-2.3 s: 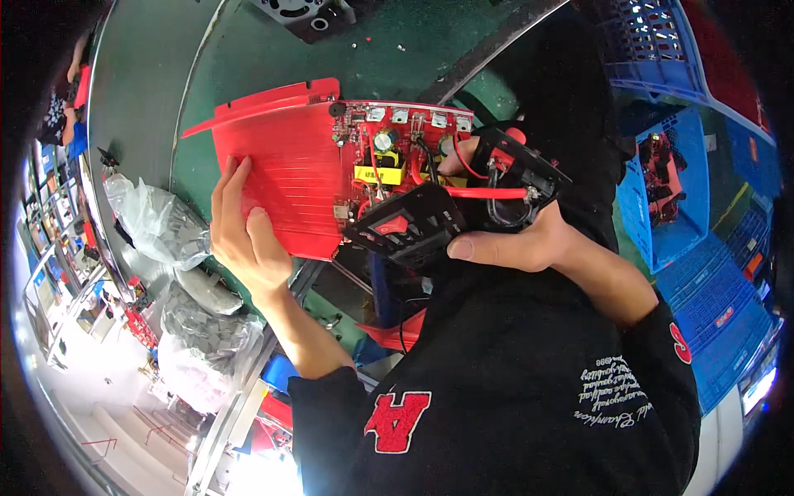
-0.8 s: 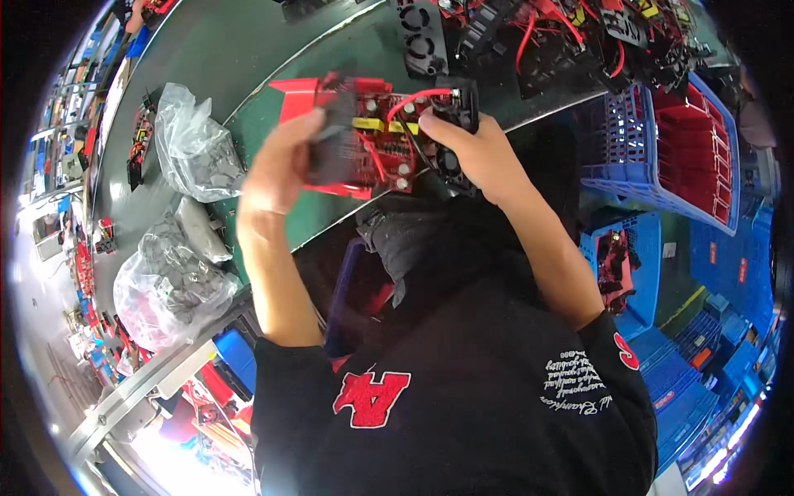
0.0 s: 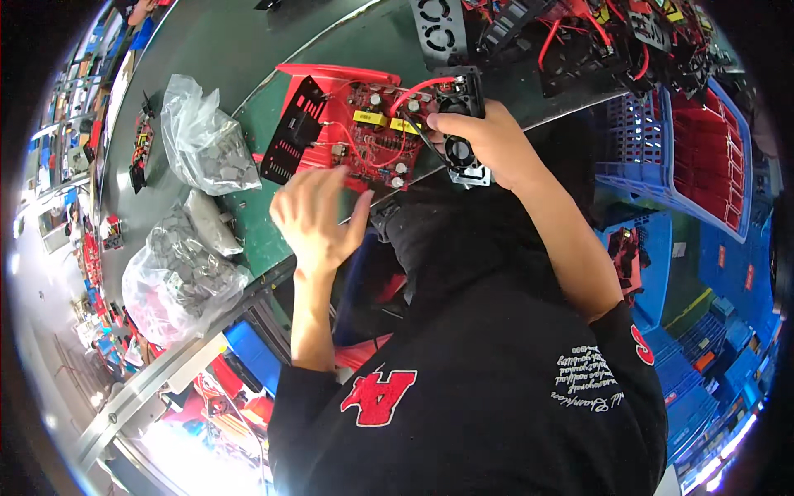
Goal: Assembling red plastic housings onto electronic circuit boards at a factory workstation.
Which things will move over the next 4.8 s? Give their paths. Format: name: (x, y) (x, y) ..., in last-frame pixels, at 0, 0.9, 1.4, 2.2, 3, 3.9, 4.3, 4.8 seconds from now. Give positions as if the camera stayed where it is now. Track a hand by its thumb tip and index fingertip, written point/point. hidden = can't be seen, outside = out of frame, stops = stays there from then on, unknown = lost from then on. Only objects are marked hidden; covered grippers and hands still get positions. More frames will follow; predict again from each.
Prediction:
red ribbed housing: (337, 128) (322, 131) (323, 128) outside outside stops
red circuit board with black end panels: (382, 133) (365, 135) (318, 122) outside stops
red circuit board with black end panels: hidden (250, 10) (250, 10) (250, 10) (250, 10) (206, 52) (220, 58) hidden
red circuit board with black end panels: (141, 143) (141, 143) (141, 143) (141, 143) (141, 143) hidden hidden (87, 93)
left hand: (361, 189)/(344, 174) (284, 197)/(261, 186) (302, 180)/(330, 178) outside (150, 105)/(148, 118) (61, 147)/(72, 148) unknown
right hand: (435, 118)/(429, 112) (418, 120)/(418, 119) (382, 118)/(382, 107) (390, 8)/outside (254, 85)/(253, 53) (223, 101)/(225, 101) (232, 111)/(231, 106) unknown

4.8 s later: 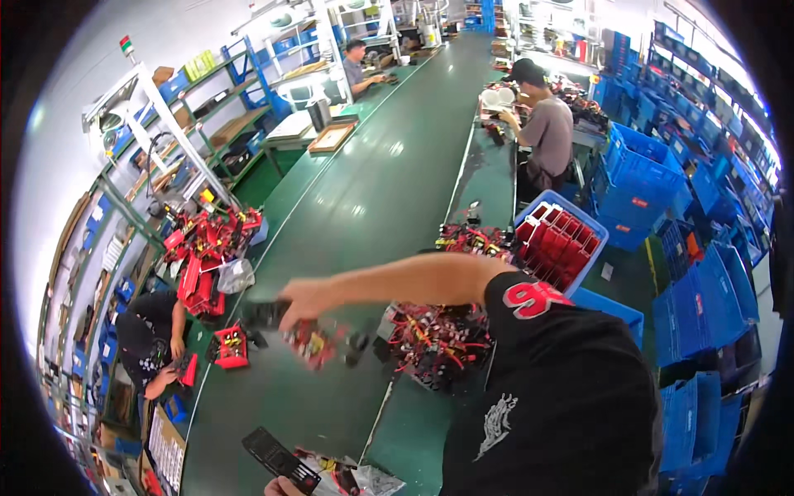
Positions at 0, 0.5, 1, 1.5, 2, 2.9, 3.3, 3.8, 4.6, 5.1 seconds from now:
red circuit board with black end panels: (313, 341) (456, 213) (470, 219) (470, 219) hidden hidden hidden hidden hidden hidden
red circuit board with black end panels: (325, 469) (406, 428) (420, 409) (440, 439) (443, 417) (440, 421) (428, 438) (417, 437) (404, 409) (421, 413)
left hand: (283, 475)/(285, 479) (390, 422)/(383, 427) (406, 433)/(403, 437) (440, 427)/(419, 433) (423, 441)/(401, 455) (403, 440)/(407, 446) (422, 475)/(424, 462) (450, 452)/(445, 439) (379, 395)/(365, 394) (386, 427)/(386, 436)
right hand: (288, 331)/(290, 317) (449, 210)/(434, 202) (490, 200)/(493, 185) (418, 452)/(399, 420) (461, 391)/(460, 380) (460, 406)/(455, 396) (425, 432)/(418, 409) (430, 460)/(425, 455) (441, 430)/(441, 416) (456, 402)/(454, 392)

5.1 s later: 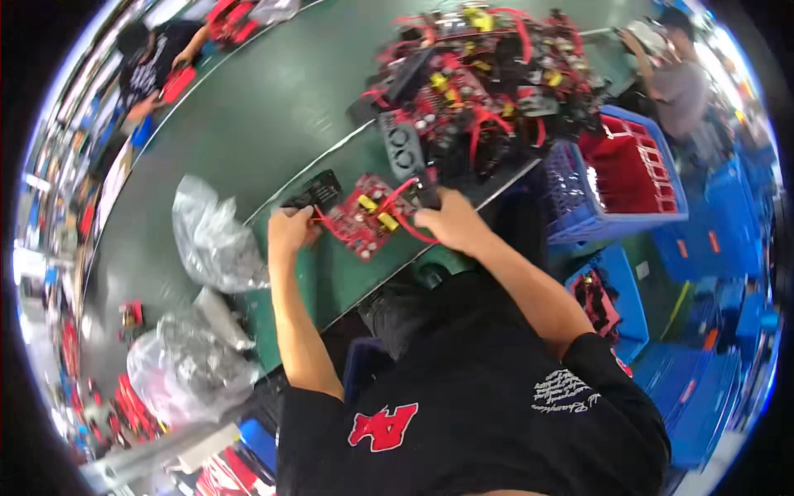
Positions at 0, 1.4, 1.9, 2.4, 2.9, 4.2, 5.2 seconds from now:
red circuit board with black end panels: (368, 216) (390, 229) (487, 236) (590, 271) (607, 338) (534, 278) (516, 293)
red ribbed housing: hidden hidden hidden (658, 156) (602, 136) (368, 257) (373, 230)
left hand: (315, 203)/(309, 221) (383, 218)/(354, 203) (518, 248)/(460, 227) (630, 228)/(611, 243) (595, 132)/(599, 121) (375, 290)/(364, 275) (313, 288)/(292, 276)
right hand: (420, 215)/(426, 208) (410, 237)/(407, 227) (533, 257)/(514, 237) (612, 298)/(609, 268) (617, 308)/(612, 289) (536, 232)/(507, 256) (554, 237)/(521, 240)

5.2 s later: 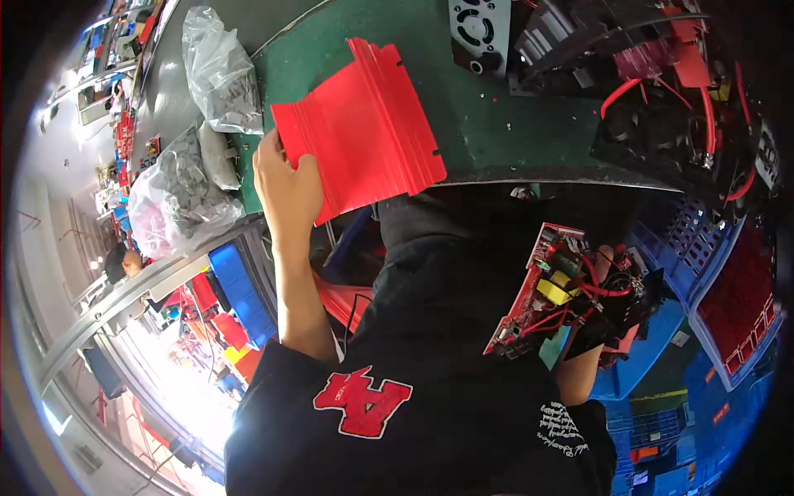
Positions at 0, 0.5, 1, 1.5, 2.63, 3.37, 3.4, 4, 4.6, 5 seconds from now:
red circuit board with black end panels: (547, 291) (571, 274) (551, 274) (540, 258) (504, 266) (504, 262) (504, 262) (509, 258) (467, 211) (427, 193)
red ribbed housing: (360, 134) (355, 129) (345, 135) (340, 141) (334, 104) (340, 105) (340, 105) (350, 105) (312, 181) (327, 185)
left hand: (306, 151)/(291, 126) (306, 154)/(285, 147) (309, 144)/(296, 146) (305, 134)/(308, 129) (320, 43)/(324, 29) (359, 37)/(360, 19) (358, 38)/(360, 20) (354, 35)/(364, 14) (327, 158)/(363, 105) (328, 155)/(366, 107)
right hand: (638, 282)/(608, 242) (636, 284)/(610, 238) (625, 294)/(605, 238) (613, 299)/(600, 233) (559, 332)/(562, 273) (558, 327)/(564, 259) (557, 327)/(563, 260) (562, 321)/(567, 255) (498, 297)/(525, 234) (462, 261)/(487, 206)

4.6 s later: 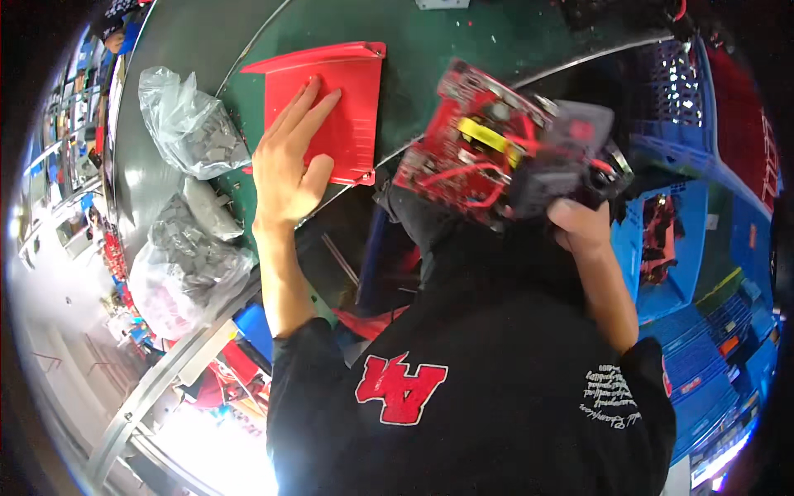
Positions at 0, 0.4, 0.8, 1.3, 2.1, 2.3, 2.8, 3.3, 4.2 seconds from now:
red circuit board with black end panels: (478, 146) (429, 131) (419, 126) (416, 132) (426, 162) (427, 162) (414, 154) (392, 106) (343, 103)
red ribbed housing: (323, 114) (324, 113) (324, 111) (330, 112) (324, 116) (324, 115) (324, 115) (300, 115) (323, 117)
right hand: (548, 210)/(540, 146) (498, 187)/(494, 127) (494, 180)/(492, 119) (484, 173)/(466, 106) (482, 195)/(477, 121) (486, 198)/(481, 125) (441, 148)/(437, 104) (360, 128)/(364, 106) (368, 103)/(378, 103)

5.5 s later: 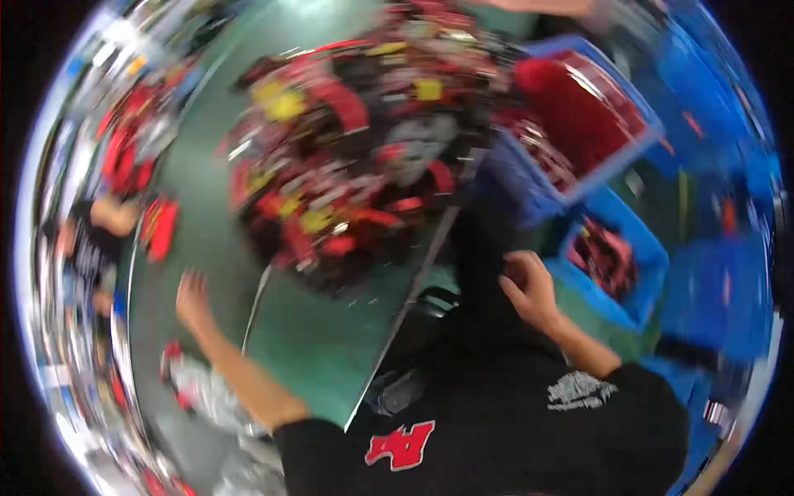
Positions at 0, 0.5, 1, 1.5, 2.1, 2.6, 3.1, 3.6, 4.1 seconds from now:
red ribbed housing: hidden (519, 97) (517, 102) (597, 109) (398, 366) (344, 381) (353, 379) (358, 371) (344, 387)
left hand: (187, 283)/(191, 268) (319, 398)/(329, 402) (363, 386)/(372, 396) (442, 344)/(438, 341) (364, 382)/(363, 391) (359, 403)/(350, 394) (344, 405)/(347, 393) (333, 425)/(331, 407) (338, 397)/(319, 383)
right hand: (508, 278)/(512, 259) (522, 102)/(528, 105) (512, 97)/(519, 99) (626, 105)/(628, 115) (426, 330)/(456, 316) (408, 411)/(377, 382) (411, 383)/(392, 381) (397, 364)/(389, 360) (399, 391)/(376, 385)

